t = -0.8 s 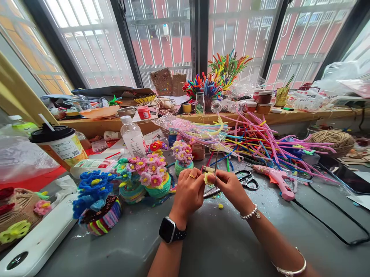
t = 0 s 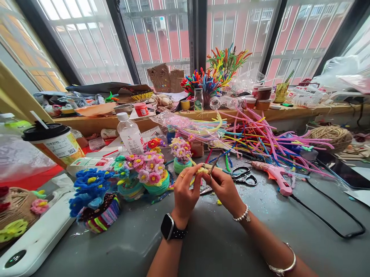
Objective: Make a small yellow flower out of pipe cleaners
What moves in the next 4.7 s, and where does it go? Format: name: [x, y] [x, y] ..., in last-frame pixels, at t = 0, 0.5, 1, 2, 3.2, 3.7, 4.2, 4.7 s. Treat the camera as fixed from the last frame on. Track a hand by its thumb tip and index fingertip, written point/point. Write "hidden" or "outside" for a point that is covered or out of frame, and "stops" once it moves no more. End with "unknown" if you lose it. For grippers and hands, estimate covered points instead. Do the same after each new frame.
small yellow pipe cleaner flower: [202, 171] [206, 170] [198, 170] [194, 166] [203, 170] [202, 172] [207, 178] [200, 171]
short thin dark stem: [213, 166] [211, 168] [208, 168] [204, 171] [214, 166] [214, 167] [226, 157] [228, 157]
left hand: [200, 175]/[203, 165] [202, 176]/[208, 166] [197, 172]/[196, 166] [193, 170]/[193, 165] [201, 175]/[203, 170] [202, 174]/[205, 170] [208, 181]/[209, 179] [203, 173]/[200, 169]
right hand: [204, 175]/[205, 184] [208, 173]/[207, 178] [203, 177]/[208, 184] [198, 183]/[211, 191] [206, 174]/[203, 175] [207, 173]/[204, 175] [214, 166]/[211, 170] [219, 162]/[216, 169]

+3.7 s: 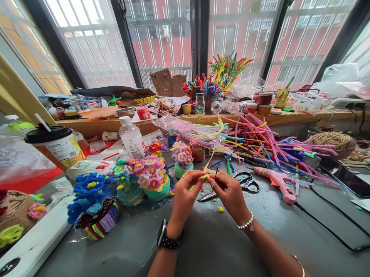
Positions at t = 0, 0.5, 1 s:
small yellow pipe cleaner flower: [204, 177] [209, 183] [202, 176]
short thin dark stem: [216, 172] [228, 162] [231, 162]
left hand: [204, 180]/[207, 175] [210, 187]/[211, 185] [205, 178]/[202, 174]
right hand: [209, 178]/[206, 180] [217, 171]/[213, 175] [222, 167]/[218, 174]

